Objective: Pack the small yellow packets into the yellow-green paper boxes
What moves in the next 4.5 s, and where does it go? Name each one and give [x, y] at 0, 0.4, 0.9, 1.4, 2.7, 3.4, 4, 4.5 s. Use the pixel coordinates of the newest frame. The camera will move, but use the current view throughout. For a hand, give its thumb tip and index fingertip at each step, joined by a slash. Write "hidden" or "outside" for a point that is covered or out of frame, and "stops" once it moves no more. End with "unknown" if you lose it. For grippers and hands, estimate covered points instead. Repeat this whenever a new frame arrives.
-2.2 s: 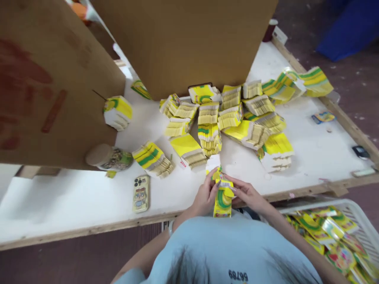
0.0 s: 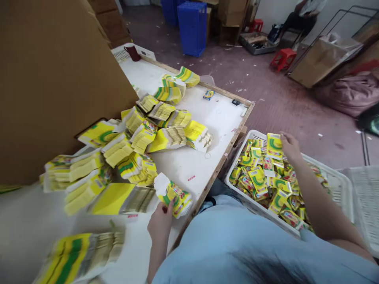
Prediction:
yellow-green paper box: [171, 194] [169, 199] [177, 198] [173, 201] [179, 220] [176, 220] [193, 178] [193, 178]
left hand: [171, 200]/[168, 213] [170, 202]/[167, 215] [185, 206]/[187, 210] [184, 212]/[179, 207] [172, 214]/[173, 204] [169, 212]/[173, 199] [177, 209]/[178, 221] [184, 213]/[168, 196]
right hand: [278, 134]/[278, 134] [257, 141]/[262, 139] [171, 189]/[173, 181] [169, 193]/[170, 188] [179, 200]/[176, 199] [180, 210]/[174, 208] [176, 193]/[177, 185] [170, 204]/[166, 196]

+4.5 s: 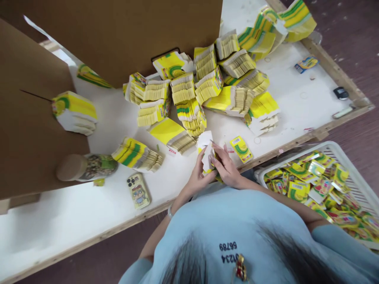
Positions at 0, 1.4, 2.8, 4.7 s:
yellow-green paper box: [208, 160] [215, 174] [217, 176] hidden
left hand: [216, 172]/[207, 150] [210, 166]/[207, 159] [207, 163]/[213, 156] [210, 154]/[201, 161]
right hand: [212, 159]/[209, 150] [217, 162]/[214, 158] [218, 169]/[211, 161] [324, 176]/[358, 162]

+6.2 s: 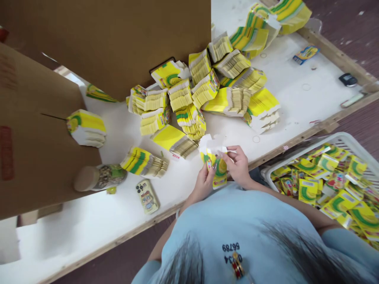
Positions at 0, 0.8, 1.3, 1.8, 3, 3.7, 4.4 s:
yellow-green paper box: [219, 167] [221, 176] [221, 176] hidden hidden hidden hidden
yellow-green paper box: hidden hidden hidden [210, 156] [217, 170] [219, 179] [233, 167]
left hand: [215, 167]/[215, 157] [213, 166]/[216, 156] [209, 164]/[213, 154] [210, 162]/[206, 170] [214, 167]/[200, 153] [209, 167]/[214, 161] [210, 157]/[203, 153]
right hand: [222, 155]/[225, 151] [222, 175]/[216, 162] [223, 164]/[217, 159] [303, 162]/[312, 154] [221, 160]/[225, 149] [221, 177]/[213, 166] [243, 154]/[237, 151]

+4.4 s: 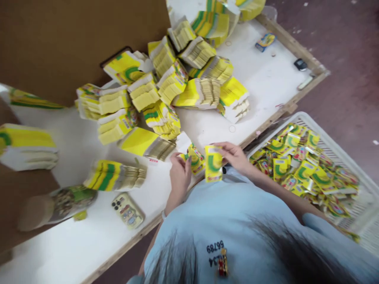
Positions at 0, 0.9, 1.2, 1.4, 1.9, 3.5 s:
yellow-green paper box: [191, 158] [198, 156] [200, 155] [196, 161] [194, 165] [201, 177]
left hand: [189, 157]/[183, 154] [201, 166]/[197, 177] [203, 166]/[198, 175] [202, 168]/[192, 156] [202, 170]/[195, 158] unknown
right hand: [221, 148]/[215, 146] [200, 155]/[196, 144] [203, 155]/[197, 140] [201, 159]/[191, 148] [195, 169]/[189, 155] [204, 174]/[195, 162]

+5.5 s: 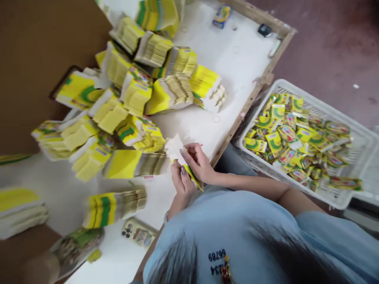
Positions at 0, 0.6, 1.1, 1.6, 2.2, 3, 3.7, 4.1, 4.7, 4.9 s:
yellow-green paper box: [189, 170] [217, 154] [221, 166] [215, 185] [220, 196] [276, 153] [275, 161] stops
yellow-green paper box: hidden hidden hidden hidden [182, 172] [184, 165] [182, 161] [184, 171] [204, 195] [211, 205]
left hand: [185, 170]/[184, 166] [219, 165]/[215, 164] unknown
right hand: [183, 152]/[185, 147] [219, 146]/[214, 135] [216, 161]/[219, 144] [215, 175]/[212, 170] [221, 187]/[211, 180] [274, 143]/[272, 138] [178, 158]/[181, 153] [180, 160]/[178, 153] [201, 178]/[204, 167] [207, 186]/[206, 186]

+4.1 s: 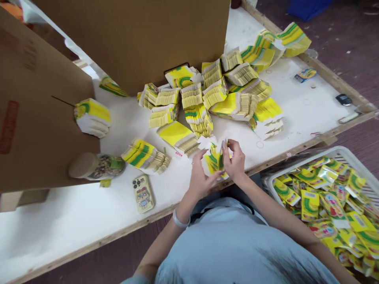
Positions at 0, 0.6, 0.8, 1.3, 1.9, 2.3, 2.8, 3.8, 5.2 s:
yellow-green paper box: [219, 159] [226, 186] [229, 199] [226, 200] [231, 199] [232, 198] hidden hidden hidden
yellow-green paper box: hidden hidden [217, 158] [217, 158] [217, 158] [217, 158] [217, 158] [235, 167] [230, 201]
left hand: [220, 169]/[209, 153] [225, 178]/[219, 166] [226, 190]/[221, 176] [222, 188]/[226, 175] [227, 187]/[227, 172] [223, 183]/[222, 167] [208, 161]/[196, 149] [240, 189]/[232, 162] [225, 189]/[227, 179]
right hand: [222, 148]/[221, 143] [231, 172]/[236, 166] [231, 182]/[227, 183] [231, 199]/[225, 182] [232, 198]/[226, 180] [235, 193]/[224, 179] [344, 202]/[356, 186] [238, 167]/[230, 160] [232, 199]/[227, 178]

